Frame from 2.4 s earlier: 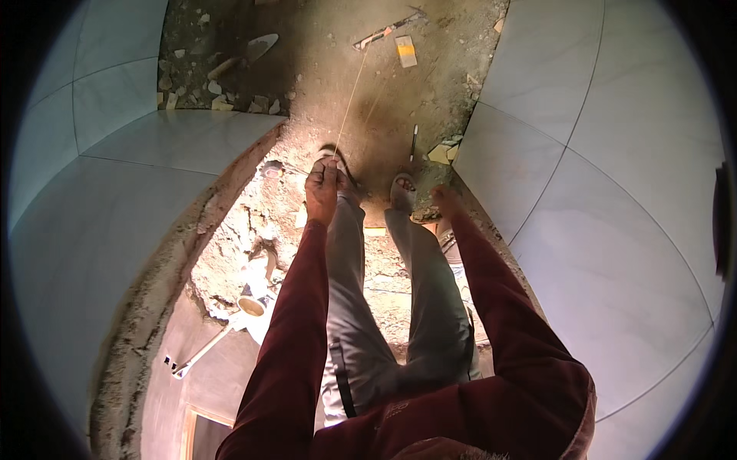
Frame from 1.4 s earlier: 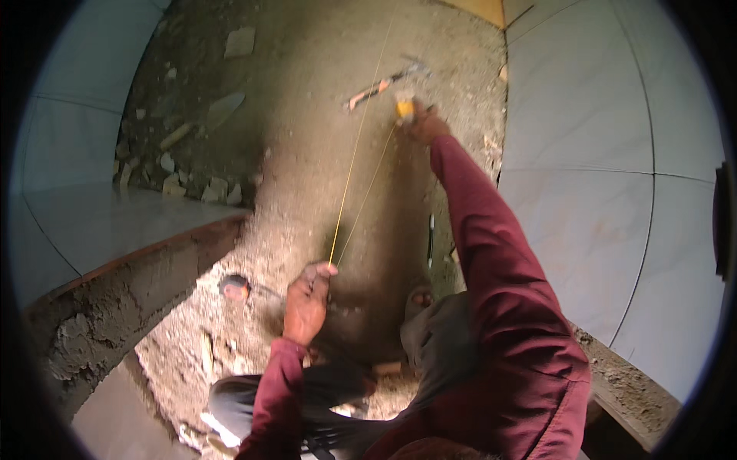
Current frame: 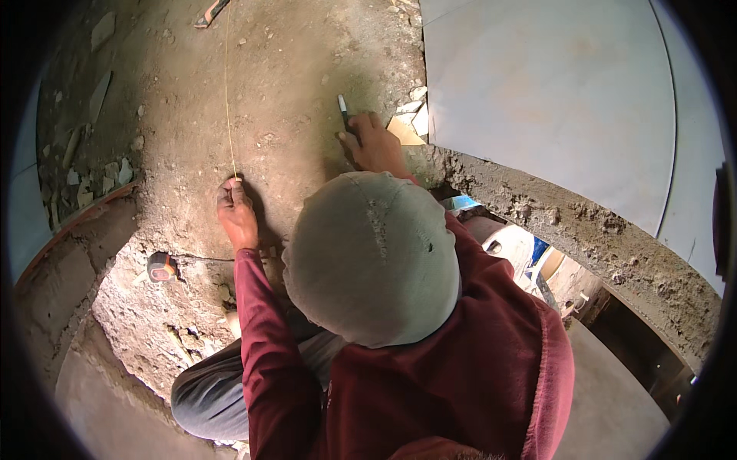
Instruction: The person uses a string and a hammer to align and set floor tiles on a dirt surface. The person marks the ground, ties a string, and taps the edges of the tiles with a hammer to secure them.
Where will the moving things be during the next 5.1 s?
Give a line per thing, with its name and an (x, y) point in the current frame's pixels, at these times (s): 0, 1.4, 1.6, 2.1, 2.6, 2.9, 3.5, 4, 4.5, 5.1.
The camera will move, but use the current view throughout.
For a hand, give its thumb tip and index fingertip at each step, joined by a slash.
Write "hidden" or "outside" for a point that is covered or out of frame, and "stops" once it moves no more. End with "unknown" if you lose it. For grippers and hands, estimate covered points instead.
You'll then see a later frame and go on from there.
claw hammer: (212, 13) (212, 13) outside outside (375, 58) (370, 55) (379, 59) (374, 67) stops
yellow string: (228, 109) (237, 104) (231, 105) (243, 99) (254, 100) (250, 98) (250, 107) (256, 105) (248, 132) (249, 105)
black and white marker pen: (346, 115) hidden hidden hidden (326, 202) stops
left hand: (234, 182)/(239, 182) (242, 190)/(247, 186) (240, 194)/(245, 190) (251, 190)/(255, 186) (263, 179)/(263, 177) (259, 179)/(258, 179) (260, 174)/(264, 172) (264, 172)/(266, 170) (255, 178)/(257, 178) (256, 175)/(258, 171)
right hand: (344, 134)/(352, 126) (237, 5)/outside (223, 3)/outside (288, 20)/(296, 13) (373, 93)/(377, 86) (364, 90)/(367, 77) (374, 94)/(377, 73) (268, 165)/(264, 161) (229, 266)/(227, 255) (208, 295)/(200, 298)

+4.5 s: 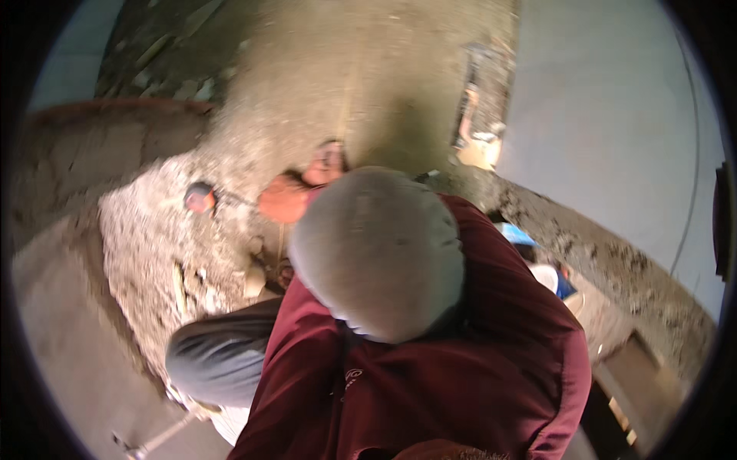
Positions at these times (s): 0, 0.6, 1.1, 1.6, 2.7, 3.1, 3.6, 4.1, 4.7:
yellow string: (347, 103) (353, 82) (365, 76) (349, 103) (360, 40) (361, 41) (366, 36) stops
thin metal rod: (238, 200) (238, 200) (262, 141) (309, 56) (330, 89) (320, 86) (324, 78) (322, 60) (323, 65)
left hand: (336, 147)/(337, 148) (336, 146)/(337, 144) (345, 148)/(346, 147) (338, 144)/(341, 145) (331, 105)/(309, 86) (335, 95)/(335, 90) (325, 106)/(324, 111) (337, 80)/(341, 82) (336, 84)/(340, 86)
right hand: (274, 218)/(276, 207) (253, 231)/(243, 231) (261, 204)/(251, 206) (293, 6)/(265, 32) (340, 97)/(344, 94) (341, 97)/(343, 91) (348, 85)/(351, 79) (344, 75)/(347, 72) unknown

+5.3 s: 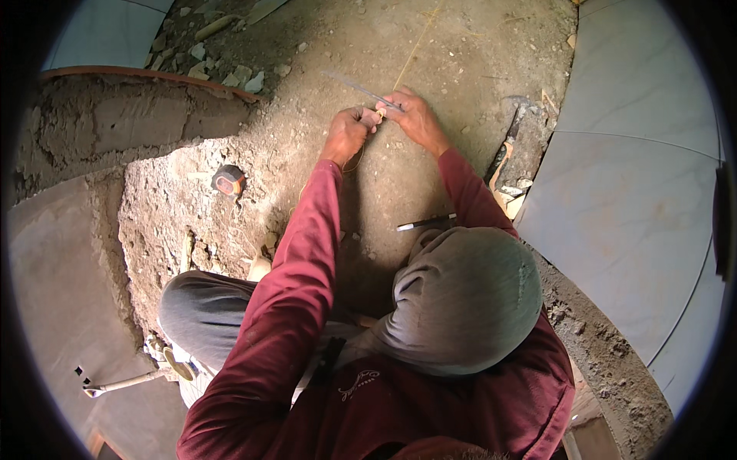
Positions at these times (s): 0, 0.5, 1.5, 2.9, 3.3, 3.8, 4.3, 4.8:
yellow string: (409, 62) (401, 73) (412, 85) (396, 89) (395, 90) (389, 87) (397, 70) (398, 72)
thin metal rod: (366, 92) (386, 104) (404, 84) (460, 100) (458, 100) (451, 113) (434, 155) (420, 114)
left hand: (379, 115)/(377, 122) (379, 117)/(378, 126) (391, 110)/(393, 116) (386, 105)/(388, 109) (386, 104)/(389, 108) (379, 101)/(383, 105) (374, 102)/(377, 105) (379, 103)/(384, 109)
right hand: (382, 109)/(383, 103) (386, 116)/(389, 113) (401, 119)/(401, 124) (430, 102)/(427, 96) (427, 103)/(423, 97) (420, 113)/(417, 106) (405, 134)/(397, 129) (410, 144)/(395, 136)

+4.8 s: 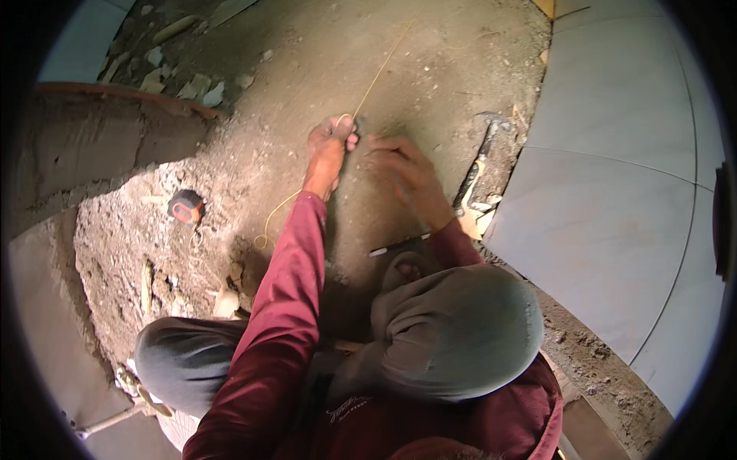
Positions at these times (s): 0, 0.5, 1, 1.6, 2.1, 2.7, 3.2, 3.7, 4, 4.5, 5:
yellow string: (372, 86) (379, 103) (386, 108) (383, 107) (385, 94) (382, 93) (382, 92) (386, 89) (384, 95) (391, 71) (401, 85)
thin metal rod: (398, 136) (383, 98) (388, 93) (393, 88) (455, 103) (472, 117) (425, 138) (395, 102) (377, 128) (361, 125) (381, 146)
left hand: (351, 120)/(355, 126) (368, 119)/(371, 121) (381, 120)/(380, 128) (372, 115)/(380, 125) (370, 115)/(373, 126) (369, 115)/(373, 125) (369, 114)/(377, 124) (370, 121)/(369, 128) (365, 133)/(359, 143) (346, 133)/(348, 130) (402, 150)/(397, 138)
right hand: (389, 169)/(375, 161) (383, 124)/(383, 124) (387, 125)/(390, 128) (389, 124)/(388, 126) (430, 115)/(424, 111) (437, 116)/(434, 111) (400, 133)/(395, 124) (379, 120)/(379, 117) (371, 137)/(371, 133) (357, 143)/(359, 136) (374, 163)/(370, 146)

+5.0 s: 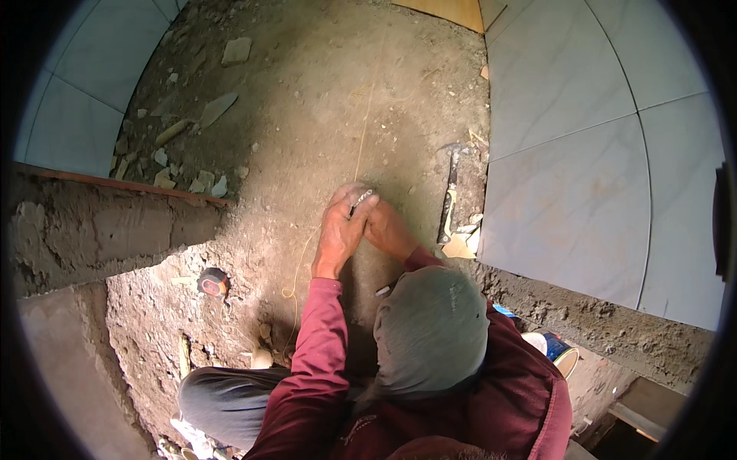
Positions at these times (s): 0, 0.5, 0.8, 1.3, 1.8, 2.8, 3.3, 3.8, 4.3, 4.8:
claw hammer: (451, 191) (451, 191) (449, 190) (468, 193) (417, 194) (417, 198) (373, 230) (383, 215) (395, 209) (403, 209)
yellow string: (360, 149) (352, 157) (357, 165) (349, 171) (341, 171) (345, 170) (350, 151) (353, 136) (344, 184) (347, 187)
thin metal rod: (358, 202) (340, 201) (356, 215) (341, 207) (325, 198) (327, 195) (334, 202) (333, 204) (334, 207) (340, 208)
left hand: (372, 200)/(369, 192) (350, 203)/(350, 207) (359, 213)/(355, 212) (348, 208)/(345, 210) (338, 201)/(337, 209) (341, 201)/(338, 208) (346, 204)/(341, 209) (344, 205)/(341, 211) (345, 208)/(342, 210) (347, 210)/(345, 212)
right hand: (358, 217)/(352, 205) (419, 195)/(422, 185) (438, 205)/(456, 194) (466, 200)/(463, 198) (423, 222)/(420, 215) (428, 220)/(420, 212) (398, 235)/(404, 219) (404, 229)/(422, 217) (410, 229)/(427, 221) (409, 231)/(425, 222)

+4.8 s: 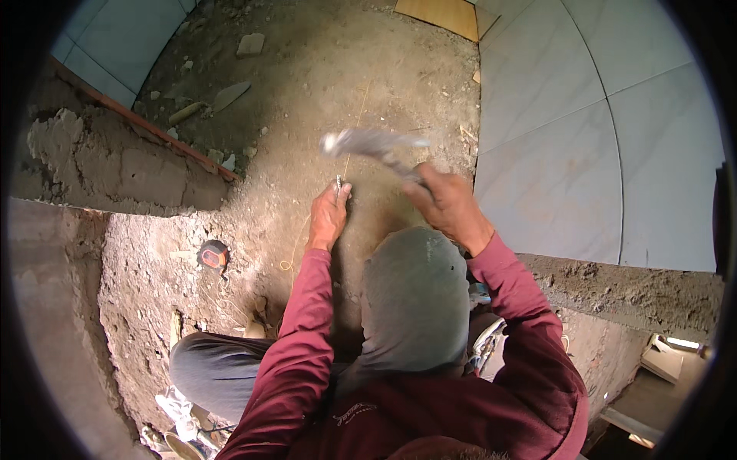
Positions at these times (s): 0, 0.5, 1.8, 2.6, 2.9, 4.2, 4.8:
claw hammer: (398, 164) (394, 190) (390, 177) (395, 183) (413, 185) (422, 202) (429, 184)
yellow string: (347, 167) (353, 144) (353, 136) (354, 144) (348, 162) (343, 161) (342, 162)
thin metal rod: (339, 186) (340, 191) (337, 191) (336, 196) (337, 198) (322, 206) (323, 213)
left hand: (346, 187)/(343, 190) (348, 190)/(344, 189) (343, 193)/(340, 193) (342, 200)/(345, 197) (327, 206)/(337, 194) (340, 201)/(331, 203) (337, 206)/(330, 205)
right hand: (402, 190)/(417, 186) (412, 199)/(425, 195) (399, 200)/(413, 194) (407, 207)/(415, 203) (415, 206)/(424, 211) (425, 215)/(432, 210) (346, 153)/(342, 156)

